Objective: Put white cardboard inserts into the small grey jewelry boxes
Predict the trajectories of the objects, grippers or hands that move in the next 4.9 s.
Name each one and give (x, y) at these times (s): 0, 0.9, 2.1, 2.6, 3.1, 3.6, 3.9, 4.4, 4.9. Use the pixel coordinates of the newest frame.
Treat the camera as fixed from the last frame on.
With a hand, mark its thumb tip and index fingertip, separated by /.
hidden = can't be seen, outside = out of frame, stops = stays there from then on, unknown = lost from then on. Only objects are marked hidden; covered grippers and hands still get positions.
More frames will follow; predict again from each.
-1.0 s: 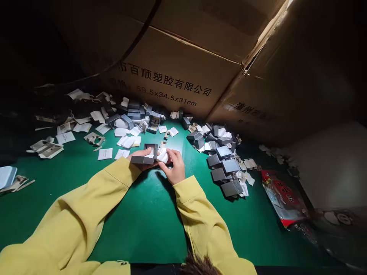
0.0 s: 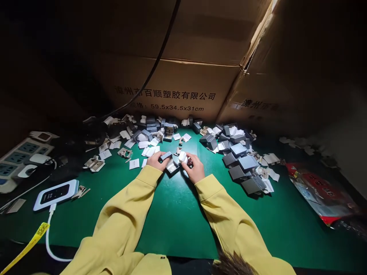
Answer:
small grey hinged jewelry box: (170, 163) (171, 167) (174, 161) (175, 161) stops
white cardboard insert: (183, 157) (193, 151) (180, 162) (179, 163) (181, 164) stops
left hand: (169, 158)/(168, 158) (170, 171)/(173, 156) (176, 169)/(173, 149) (177, 169)/(174, 148) (177, 169)/(176, 149) (178, 168)/(178, 151) stops
right hand: (183, 163)/(184, 154) (190, 156)/(192, 150) (181, 168)/(180, 158) (181, 170)/(179, 159) (185, 173)/(182, 164) (186, 172)/(183, 169) (180, 170)/(180, 161) (179, 169)/(178, 163) (178, 170)/(177, 165)

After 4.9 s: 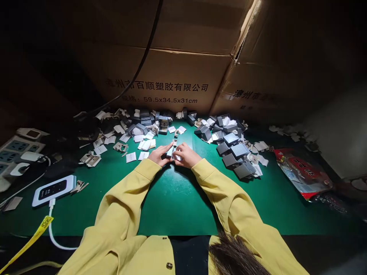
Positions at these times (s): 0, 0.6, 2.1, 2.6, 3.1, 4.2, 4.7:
small grey hinged jewelry box: (173, 153) (172, 152) (172, 153) (175, 154) (176, 154) (185, 153) (186, 149)
white cardboard insert: (177, 157) hidden hidden (177, 155) (178, 157) (185, 158) (186, 154)
left hand: (172, 159)/(175, 144) (172, 159)/(175, 144) (173, 159)/(172, 142) (172, 157)/(170, 140) (172, 154)/(173, 140) (182, 147)/(186, 142) (184, 147)/(185, 139)
right hand: (174, 161)/(172, 156) (175, 160)/(174, 159) (174, 160)/(172, 160) (186, 151)/(182, 149) (177, 164)/(177, 153) (181, 168)/(183, 156) (184, 155)/(183, 152)

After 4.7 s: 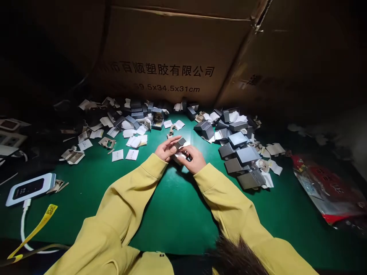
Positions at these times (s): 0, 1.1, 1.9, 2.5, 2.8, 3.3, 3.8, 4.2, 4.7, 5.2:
small grey hinged jewelry box: (181, 150) (183, 153) (182, 152) (183, 152) (183, 152) (180, 151) (178, 153) (182, 160) (188, 164) (191, 169)
white cardboard insert: (180, 155) hidden hidden hidden hidden hidden hidden (182, 167) (188, 172) (191, 175)
left hand: (177, 148)/(181, 137) (180, 155)/(184, 141) (180, 155)/(184, 141) (180, 155)/(184, 139) (180, 156)/(184, 139) (181, 152)/(183, 139) (177, 155)/(171, 141) (177, 156)/(177, 149) (187, 162)/(186, 155) (186, 166)/(189, 159)
right hand: (177, 156)/(178, 153) (180, 159)/(181, 161) (180, 159)/(180, 161) (179, 160)/(178, 160) (180, 162)/(179, 162) (181, 166)/(177, 158) (183, 169)/(175, 162) (193, 158)/(192, 153) (190, 163)/(191, 159) (195, 162)/(195, 161)

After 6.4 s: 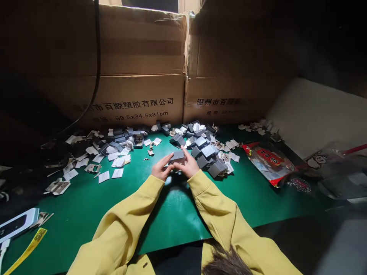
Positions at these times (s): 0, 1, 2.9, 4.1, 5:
small grey hinged jewelry box: (178, 157) (202, 140) stops
small grey hinged jewelry box: (138, 141) (138, 141) (133, 163) (153, 162) (163, 170)
white cardboard insert: hidden hidden hidden (159, 156) (161, 173)
left hand: (174, 165)/(174, 154) (156, 161)/(159, 155) (117, 155)/(125, 156) (143, 159)/(153, 158) (158, 164)/(162, 162)

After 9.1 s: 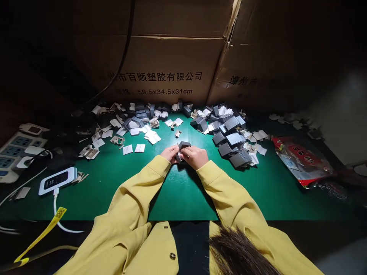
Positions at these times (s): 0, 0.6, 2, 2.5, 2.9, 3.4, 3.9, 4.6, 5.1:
small grey hinged jewelry box: (183, 152) (183, 152) (166, 146) (141, 142) (118, 139) (117, 137) (148, 136) (171, 143) (170, 142)
white cardboard insert: (181, 156) (181, 155) (166, 150) (142, 145) (119, 141) (119, 141) (148, 140) (171, 146) (170, 145)
flat white cardboard insert: (140, 148) (140, 148) (140, 148) (140, 148) (140, 148) (158, 145) (175, 142) (179, 143) (172, 137)
left hand: (181, 147)/(184, 145) (181, 147)/(184, 145) (162, 143)/(166, 138) unknown
right hand: (181, 153)/(183, 154) (181, 154)/(184, 154) (141, 237)/(128, 223) unknown

